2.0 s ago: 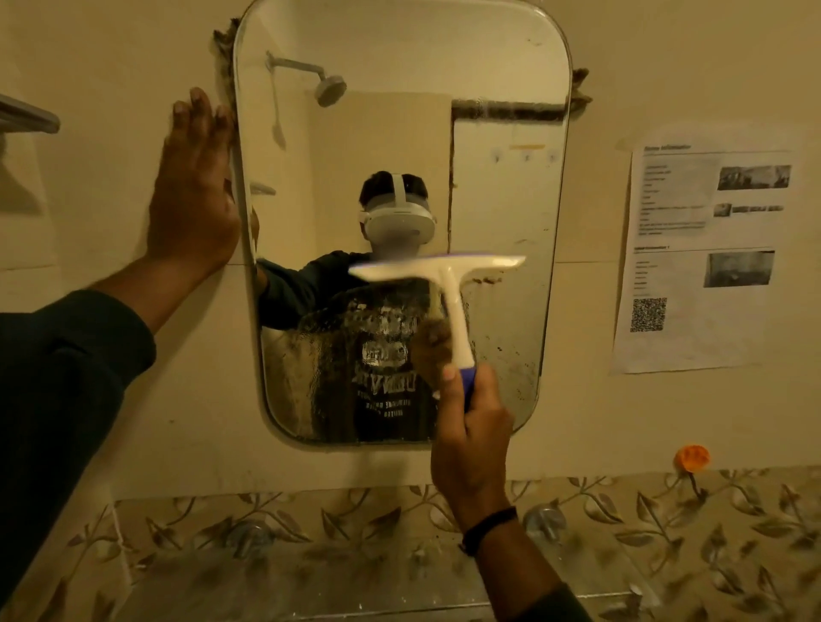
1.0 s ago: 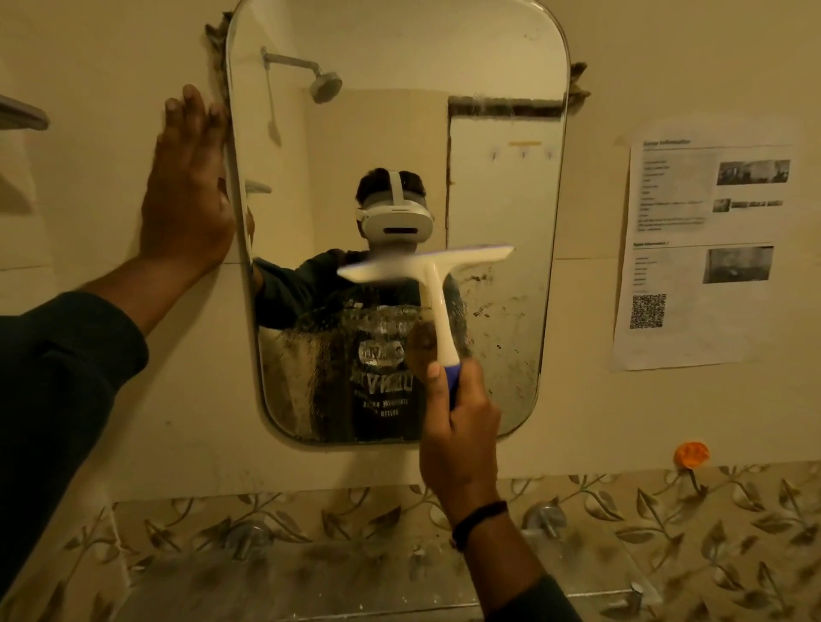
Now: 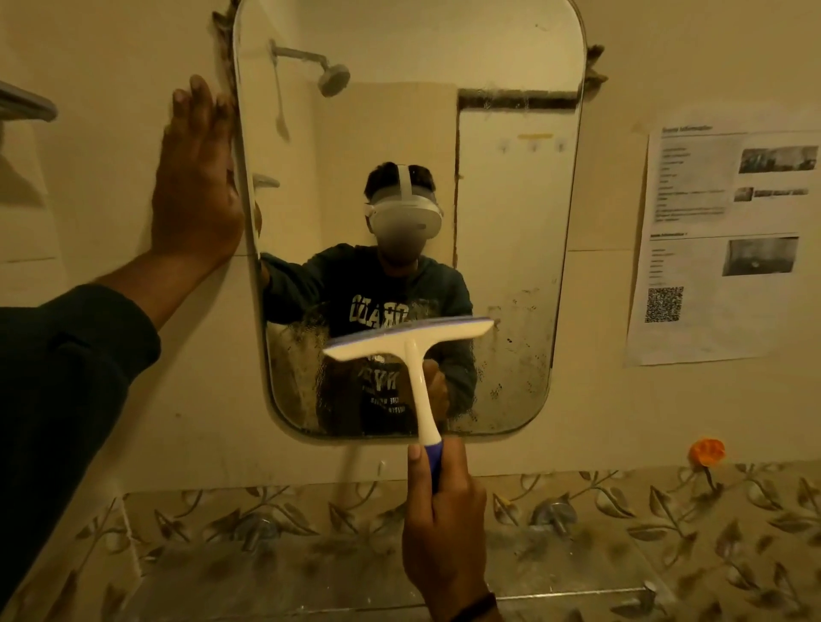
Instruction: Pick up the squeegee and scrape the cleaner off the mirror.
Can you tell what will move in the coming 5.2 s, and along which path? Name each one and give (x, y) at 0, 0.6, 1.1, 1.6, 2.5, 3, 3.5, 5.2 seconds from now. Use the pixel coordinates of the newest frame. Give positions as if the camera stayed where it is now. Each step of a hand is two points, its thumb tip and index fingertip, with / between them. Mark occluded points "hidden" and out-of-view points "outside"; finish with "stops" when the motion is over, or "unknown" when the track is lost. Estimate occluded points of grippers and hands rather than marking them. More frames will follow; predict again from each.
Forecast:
white squeegee with blue handle: (416, 369) (379, 380) (363, 344) (323, 326) (325, 387) (307, 378) (374, 415) (394, 392)
left hand: (217, 154)/(213, 89) (212, 156)/(213, 92) (207, 162)/(213, 94) (214, 155)/(211, 93) (215, 157)/(213, 96) (216, 156)/(212, 96) (206, 162)/(212, 103) (219, 152)/(205, 110)
right hand: (409, 453)/(412, 457) (371, 469)/(379, 478) (361, 424)/(368, 434) (327, 404)/(341, 413) (336, 469)/(348, 475) (339, 439)/(358, 444) (420, 468)/(435, 464) (447, 435)/(461, 433)

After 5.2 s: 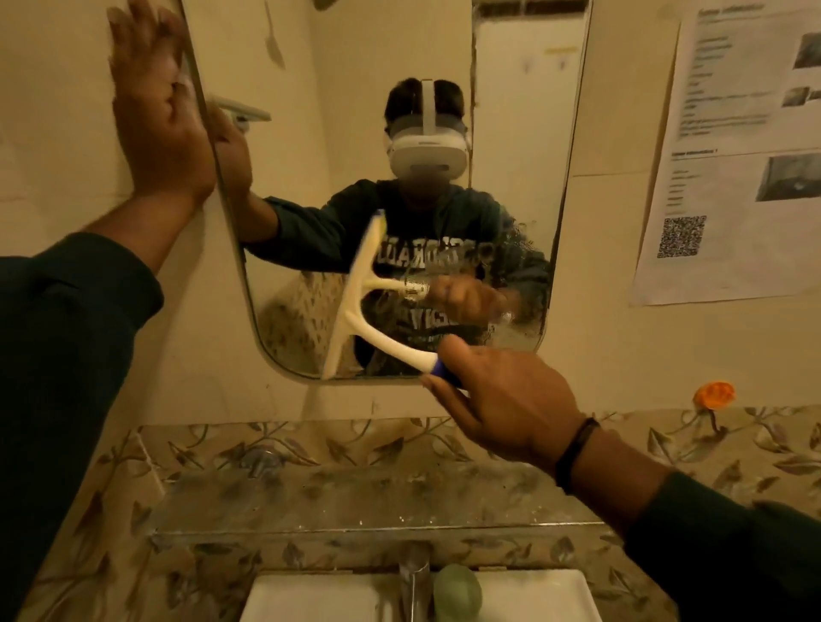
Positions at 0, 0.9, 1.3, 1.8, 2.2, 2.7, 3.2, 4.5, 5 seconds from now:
white squeegee with blue handle: (372, 333) (346, 391) (414, 385) (423, 352) (401, 335) (472, 345) (465, 355) (489, 366) (456, 351)
left hand: (172, 70)/(152, 19) (184, 71)/(155, 14) (183, 74)/(153, 13) (189, 62)/(154, 12) (345, 228)/(343, 166) (280, 258)/(232, 204) (333, 350)/(258, 320) (381, 403)/(335, 376) (403, 392)/(340, 377)
right hand: (425, 376)/(442, 375) (390, 414)/(405, 401) (468, 425)/(486, 418) (480, 389)/(496, 383) (450, 367)/(468, 360) (534, 394)/(550, 390) (535, 395)/(543, 388) (557, 402)/(568, 390) (514, 376)/(532, 362)

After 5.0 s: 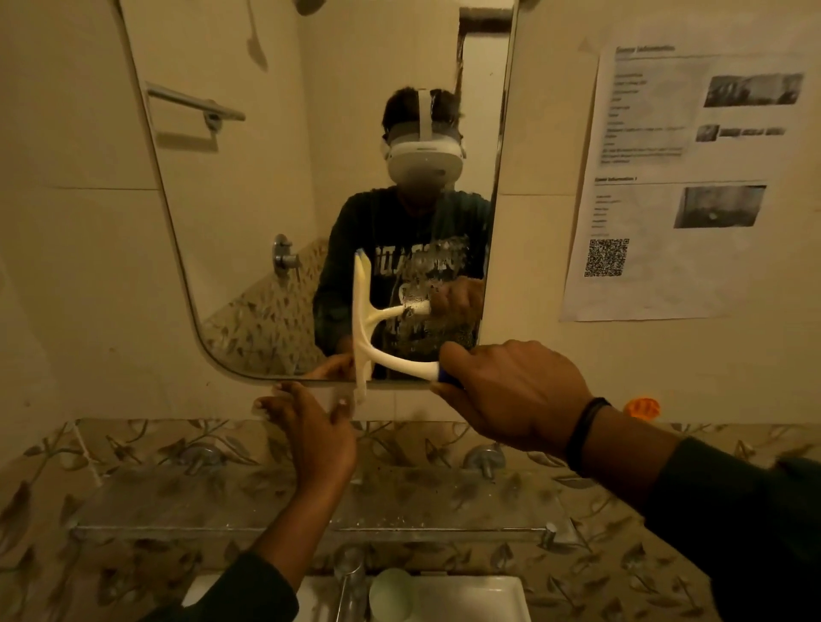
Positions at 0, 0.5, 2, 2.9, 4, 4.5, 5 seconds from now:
white squeegee with blue handle: (381, 357) (399, 327) (426, 305) (428, 386) (421, 443) (422, 437) (425, 446)
left hand: (344, 395)/(282, 378) (337, 397)/(280, 379) (333, 416)/(282, 379) (329, 422)/(284, 378) (325, 430)/(281, 380) stops
right hand: (432, 383)/(454, 371) (451, 367)/(472, 362) (437, 374)/(447, 382) (433, 466)/(435, 466) (412, 503)/(414, 508) stops

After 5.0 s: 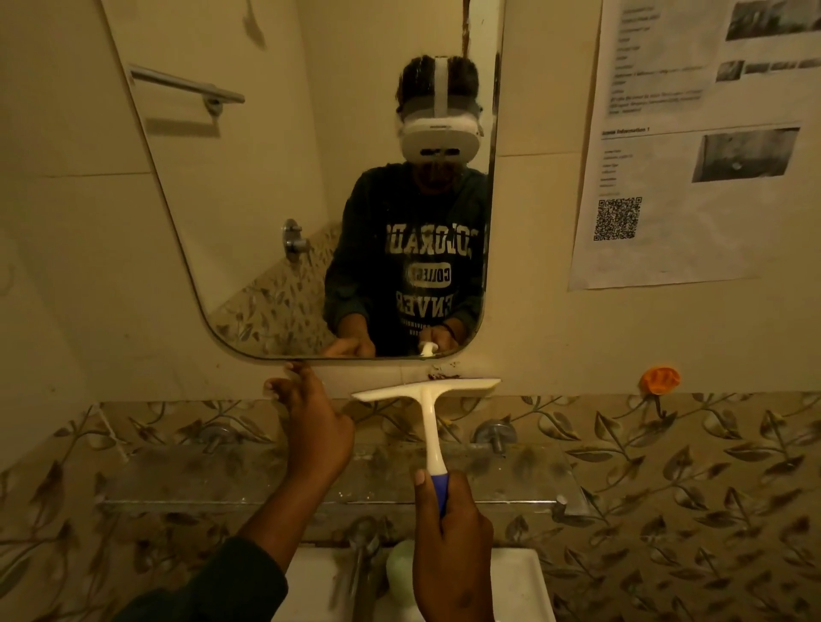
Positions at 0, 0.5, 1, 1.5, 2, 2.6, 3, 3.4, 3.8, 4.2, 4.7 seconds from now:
white squeegee with blue handle: (430, 421) (436, 417) (435, 416) (380, 173) (422, 361) (425, 398) (431, 429) (335, 228) (316, 116) (391, 362) (389, 383)
left hand: (334, 409)/(293, 359) (332, 410)/(291, 357) (342, 409)/(290, 358) (350, 409)/(292, 359) (306, 404)/(294, 354) (317, 407)/(292, 354) unknown
right hand: (417, 471)/(423, 480) (419, 467)/(424, 481) (415, 471)/(425, 485) (370, 258)/(374, 278) (400, 419)/(410, 432) (409, 451)/(415, 469) (483, 498)/(470, 517) (317, 316)/(338, 339) (305, 185)/(312, 205) (366, 419)/(378, 435) (370, 441)/(379, 457)

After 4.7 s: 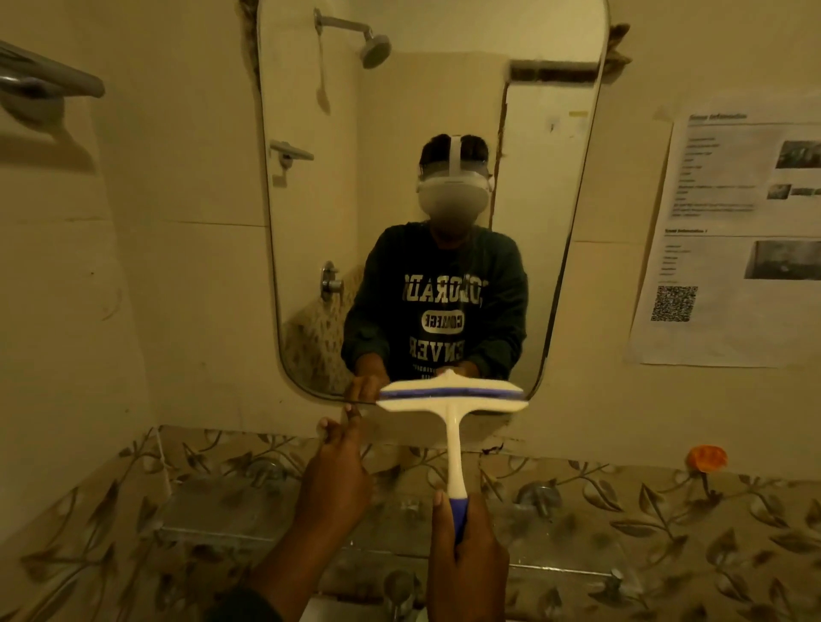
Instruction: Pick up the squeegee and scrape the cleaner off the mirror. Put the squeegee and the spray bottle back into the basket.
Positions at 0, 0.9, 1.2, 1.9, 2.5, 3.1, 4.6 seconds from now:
white squeegee with blue handle: (454, 436) (472, 467) (458, 457) (404, 221) (660, 252) outside outside
left hand: (359, 463)/(348, 401) (354, 463)/(348, 399) (366, 459)/(349, 397) (322, 318)/(291, 262) (510, 373)/(474, 286) outside outside
right hand: (435, 493)/(442, 510) (454, 517)/(462, 537) (445, 524)/(447, 534) (401, 301)/(418, 321) (653, 342)/(654, 380) outside outside

